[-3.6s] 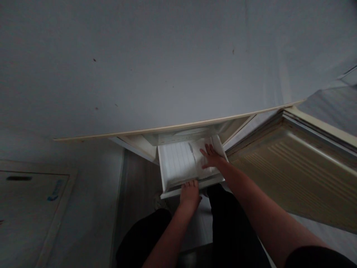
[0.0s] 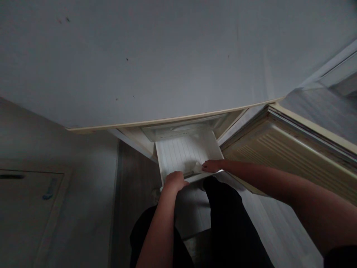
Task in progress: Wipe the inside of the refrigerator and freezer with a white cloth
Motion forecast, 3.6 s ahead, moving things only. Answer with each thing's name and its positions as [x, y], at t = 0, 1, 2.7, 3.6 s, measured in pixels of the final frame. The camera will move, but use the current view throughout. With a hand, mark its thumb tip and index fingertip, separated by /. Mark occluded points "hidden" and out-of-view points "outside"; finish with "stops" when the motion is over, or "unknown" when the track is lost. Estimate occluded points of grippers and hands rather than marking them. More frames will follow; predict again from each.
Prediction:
white cloth: [198, 167] [208, 139] [215, 165] [194, 175]
right hand: [203, 170]/[204, 171] [208, 147]/[205, 144] [206, 169]/[208, 159] [190, 175]/[192, 174]

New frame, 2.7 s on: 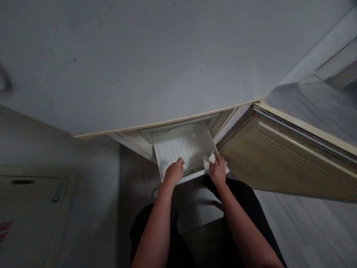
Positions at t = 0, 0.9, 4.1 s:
white cloth: [211, 163] [192, 173] [164, 146]
white ribbed freezer drawer: [187, 156] [187, 154] [181, 141]
left hand: [180, 164]/[184, 164] [187, 166]/[189, 167] [183, 178]/[180, 177]
right hand: [203, 167]/[204, 157] [188, 174]/[190, 173] [170, 139]/[156, 136]

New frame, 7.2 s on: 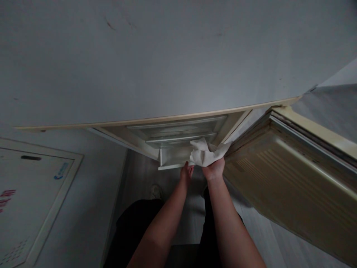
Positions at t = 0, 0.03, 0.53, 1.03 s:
left hand: [187, 160]/[189, 161] [187, 161]/[189, 162] [187, 168]/[188, 168] [187, 173]/[189, 174]

